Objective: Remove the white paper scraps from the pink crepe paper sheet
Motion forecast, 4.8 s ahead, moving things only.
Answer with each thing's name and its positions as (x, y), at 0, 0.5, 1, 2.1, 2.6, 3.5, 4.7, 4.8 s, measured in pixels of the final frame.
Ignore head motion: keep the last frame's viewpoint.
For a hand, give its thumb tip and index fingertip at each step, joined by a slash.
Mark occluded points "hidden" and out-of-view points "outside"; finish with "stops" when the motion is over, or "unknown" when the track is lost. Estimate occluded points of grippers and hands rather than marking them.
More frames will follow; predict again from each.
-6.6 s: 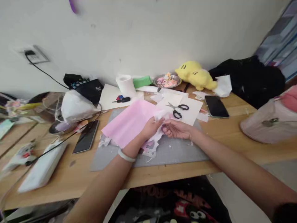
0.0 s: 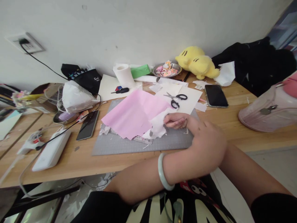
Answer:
torn white paper piece: (158, 125) (158, 125) (158, 125) (151, 118) (155, 120) (154, 122) (159, 123) (160, 123)

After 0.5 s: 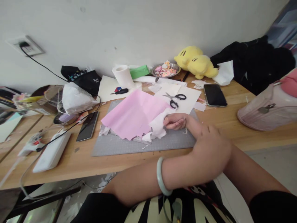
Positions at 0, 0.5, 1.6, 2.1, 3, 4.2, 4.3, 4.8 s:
torn white paper piece: (158, 125) (158, 125) (150, 118) (155, 121) (154, 122) (159, 123) (159, 124) (153, 120)
left hand: (218, 142)/(216, 140) (165, 110)/(165, 112) (149, 99)/(149, 102) (151, 99)/(152, 102) (151, 98)/(152, 102) (155, 102)/(153, 106) (155, 101)/(153, 105) (150, 98)/(150, 103)

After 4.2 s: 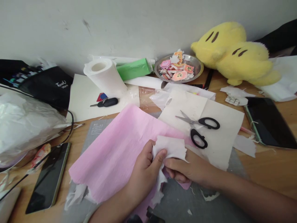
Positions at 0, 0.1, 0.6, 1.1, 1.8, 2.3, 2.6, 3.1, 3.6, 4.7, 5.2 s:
torn white paper piece: (167, 155) (167, 155) (159, 149) (161, 151) (164, 152) (163, 152) (163, 153) (162, 153) (163, 153) (165, 154) (163, 152)
left hand: (168, 148)/(164, 154) (168, 148)/(164, 153) (159, 142)/(157, 144) (161, 141)/(158, 144) (166, 144)/(161, 150) (170, 155)/(164, 146) (171, 158)/(164, 148) (171, 157)/(172, 156) (167, 147)/(175, 154) (170, 150)/(170, 152) (163, 144)/(163, 148)
right hand: (164, 162)/(172, 173) (166, 164)/(172, 176) (171, 174)/(169, 174) (169, 171)/(168, 170) (167, 158)/(175, 170) (168, 153)/(176, 165) (171, 150)/(179, 158) (168, 153)/(175, 162) (165, 158)/(172, 172) (168, 162)/(173, 174) (171, 167)/(176, 170)

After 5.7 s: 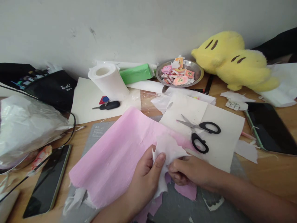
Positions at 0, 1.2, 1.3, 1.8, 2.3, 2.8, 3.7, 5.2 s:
torn white paper piece: (167, 157) (163, 164) (163, 164) (149, 151) (159, 165) (154, 160) (158, 175) (158, 172)
small pink crepe paper cutout: (186, 190) (186, 190) (186, 190) (186, 190) (186, 190) (186, 190) (175, 167) (172, 159)
left hand: (166, 152)/(169, 154) (169, 153)/(170, 162) (168, 153)/(168, 161) (148, 144)/(145, 147) (151, 172)/(157, 184) (190, 216)/(185, 179) (177, 171)/(170, 161) (172, 165)/(170, 151)
right hand: (172, 171)/(180, 178) (171, 168)/(170, 168) (171, 170)/(171, 169) (194, 165)/(194, 165) (183, 158)/(181, 146) (186, 144)/(183, 138) (171, 147)/(173, 151) (173, 159)/(170, 154)

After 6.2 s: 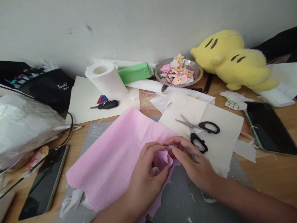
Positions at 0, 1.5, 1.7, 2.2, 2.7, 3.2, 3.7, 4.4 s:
torn white paper piece: (155, 172) (154, 172) (154, 171) (155, 173) (154, 183) (155, 181) (157, 171) (156, 166)
small pink crepe paper cutout: (164, 159) (165, 158) (165, 157) (166, 157) (162, 154) (162, 152) (169, 155) hidden
left hand: (166, 163)/(167, 150) (170, 162)/(169, 150) (170, 163)/(169, 149) (165, 165)/(174, 157) (160, 153)/(168, 155) (161, 152)/(164, 149) (153, 165)/(150, 146) (141, 162)/(148, 172)
right hand: (172, 148)/(166, 146) (172, 157)/(167, 149) (171, 157)/(167, 147) (170, 159)/(167, 149) (171, 150)/(167, 154) (167, 153)/(168, 153) (174, 151)/(172, 140) (169, 182)/(164, 171)

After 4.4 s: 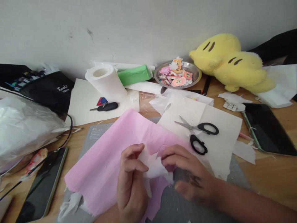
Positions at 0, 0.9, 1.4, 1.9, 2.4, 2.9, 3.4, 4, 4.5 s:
torn white paper piece: (155, 168) (163, 153) (156, 159) (161, 161) (160, 164) (161, 161) (156, 164) (156, 165) (157, 166)
left hand: (140, 164)/(147, 174) (156, 157)/(156, 151) (155, 152)/(153, 145) (166, 155)/(171, 159) (161, 152)/(164, 163) (167, 156)/(166, 157) (166, 156)/(164, 160) (165, 154)/(167, 174) (164, 157)/(166, 174)
right hand: (168, 184)/(162, 173) (168, 178)/(171, 186) (159, 167)/(161, 166) (161, 166)/(178, 189) (159, 170)/(163, 171) (165, 177)/(177, 187) (155, 212)/(162, 221) (159, 173)/(165, 173) (168, 176)/(176, 188)

